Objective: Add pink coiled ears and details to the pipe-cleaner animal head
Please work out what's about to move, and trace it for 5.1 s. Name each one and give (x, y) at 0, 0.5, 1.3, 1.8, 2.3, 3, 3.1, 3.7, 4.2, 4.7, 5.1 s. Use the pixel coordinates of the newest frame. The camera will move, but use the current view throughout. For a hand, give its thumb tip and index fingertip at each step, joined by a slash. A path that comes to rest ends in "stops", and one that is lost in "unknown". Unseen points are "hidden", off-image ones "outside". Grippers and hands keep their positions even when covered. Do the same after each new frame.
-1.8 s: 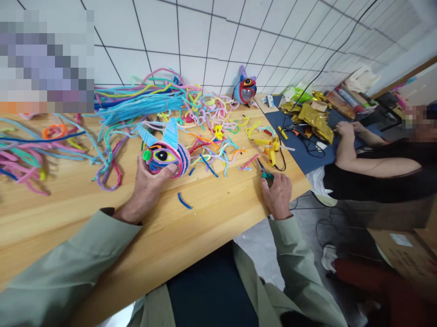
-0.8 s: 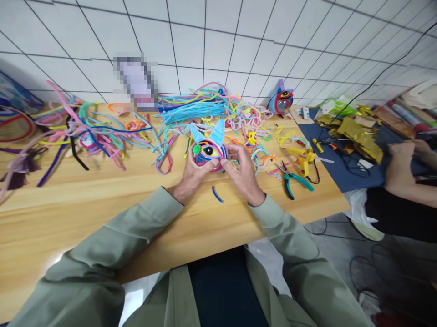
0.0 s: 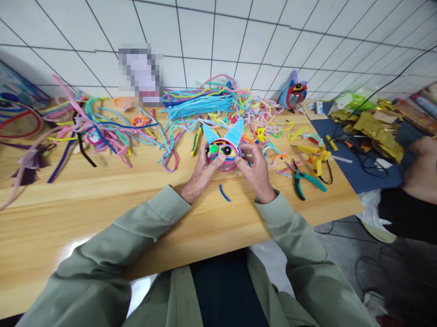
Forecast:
left hand: (224, 155)/(217, 139) (229, 156)/(214, 142) (226, 156)/(218, 143) (234, 162)/(216, 144) (234, 161)/(215, 144) (224, 156)/(217, 142) (226, 157)/(217, 143) (229, 160)/(211, 142) (223, 157)/(214, 142) (217, 153)/(213, 146) (212, 151)/(214, 145)
right hand: (235, 157)/(237, 149) (234, 158)/(237, 149) (236, 158)/(242, 149) (235, 159)/(240, 150) (235, 157)/(238, 150) (236, 157)/(238, 149) (236, 156)/(238, 149) (250, 151)/(247, 151) (232, 159)/(236, 148) stops

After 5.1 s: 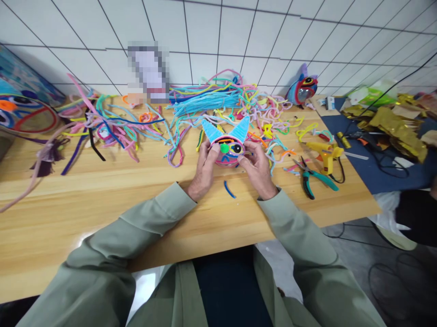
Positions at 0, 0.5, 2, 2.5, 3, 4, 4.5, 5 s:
pipe-cleaner animal head with light blue ears: (227, 151) (235, 146) (224, 151) hidden hidden (225, 151) stops
longer dark blue pipe-cleaner piece: hidden (254, 163) (254, 163) (262, 166) (261, 170) (243, 192) (238, 187) (232, 192)
left hand: (217, 145)/(219, 140) (240, 164)/(224, 136) (230, 171)/(213, 144) unknown
right hand: (236, 155)/(241, 145) (251, 145)/(250, 137) (267, 167)/(263, 168) (257, 167)/(265, 174) (259, 172)/(258, 173) (242, 194)/(241, 194) (239, 197)/(232, 194) (240, 199)/(229, 192)

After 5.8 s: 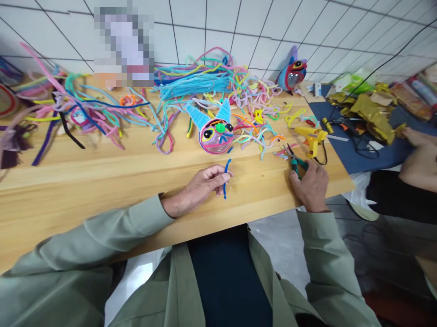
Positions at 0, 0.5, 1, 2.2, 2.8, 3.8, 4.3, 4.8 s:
teal-handled pliers: (296, 163) (269, 179) (237, 183) (302, 157) (292, 160) stops
longer dark blue pipe-cleaner piece: (226, 178) (220, 180) (226, 171) (216, 180) (220, 181) (227, 171) (228, 173) (222, 171)
left hand: (234, 177)/(226, 182) (232, 172)/(221, 184) (225, 176)/(228, 185) (229, 168)/(221, 178) (231, 168)/(225, 184) (224, 183)/(216, 193) (218, 181)/(214, 193) (217, 184)/(217, 177)
right hand: (291, 170)/(303, 161) (275, 188)/(265, 180) (240, 191)/(234, 184) (295, 163)/(302, 159) (226, 167)/(226, 169) (226, 168)/(225, 168) (235, 158)/(235, 166) (224, 160)/(228, 172)

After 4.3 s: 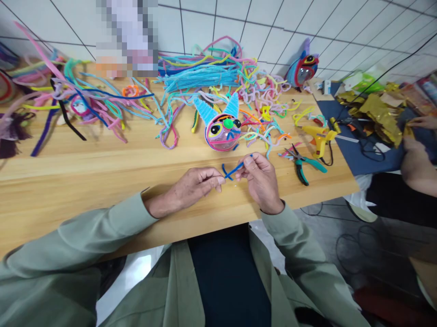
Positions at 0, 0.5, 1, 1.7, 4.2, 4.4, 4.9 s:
yellow hot glue gun: (322, 135) (322, 135) (322, 135) (322, 135) (290, 131) (272, 134) (271, 137)
longer dark blue pipe-cleaner piece: (234, 171) (229, 169) (222, 170) (213, 170) (212, 178) stops
left hand: (224, 179)/(219, 191) (223, 182)/(222, 175) (218, 176)/(214, 184) (215, 171)/(217, 174) (233, 145)/(216, 115) (232, 143)/(219, 115) (231, 147)/(217, 115)
right hand: (244, 156)/(242, 164) (232, 158)/(235, 170) (226, 164)/(223, 168) (222, 162)/(221, 165) (273, 143)/(271, 137) (264, 145)/(264, 144) (265, 147)/(264, 147)

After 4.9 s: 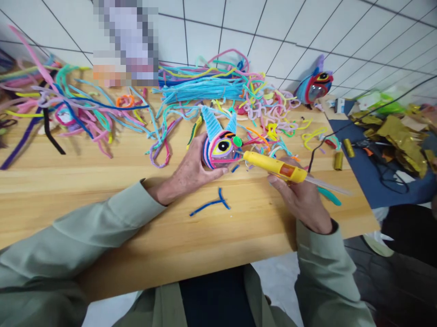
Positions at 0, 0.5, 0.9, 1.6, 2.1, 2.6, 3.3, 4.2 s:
yellow hot glue gun: (277, 167) (275, 166) (275, 166) (273, 168) (265, 180) (258, 184) (259, 182) (261, 180)
right hand: (269, 176)/(268, 175) (267, 175)/(267, 174) (266, 175)/(267, 170) (265, 178)/(264, 174) (259, 184)/(256, 178) (255, 185)/(251, 182) (258, 185)/(252, 181) (257, 184)/(255, 179)

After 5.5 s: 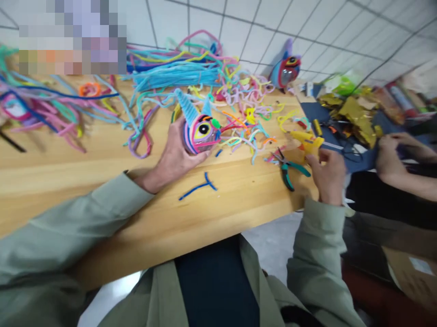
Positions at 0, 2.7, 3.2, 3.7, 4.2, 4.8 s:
pipe-cleaner animal head with light blue ears: (201, 133) (197, 145) (199, 147) (196, 148) (193, 150) (190, 154)
longer dark blue pipe-cleaner piece: (193, 190) (232, 173) (218, 157) (215, 151) (206, 156) (201, 160)
left hand: (211, 157)/(190, 117) (211, 167)/(201, 139) (211, 169)/(199, 136) unknown
right hand: (303, 154)/(308, 155) (238, 168)/(235, 167) (223, 160)/(218, 156) (219, 155)/(218, 155) (212, 159)/(213, 162) (206, 162)/(210, 167)

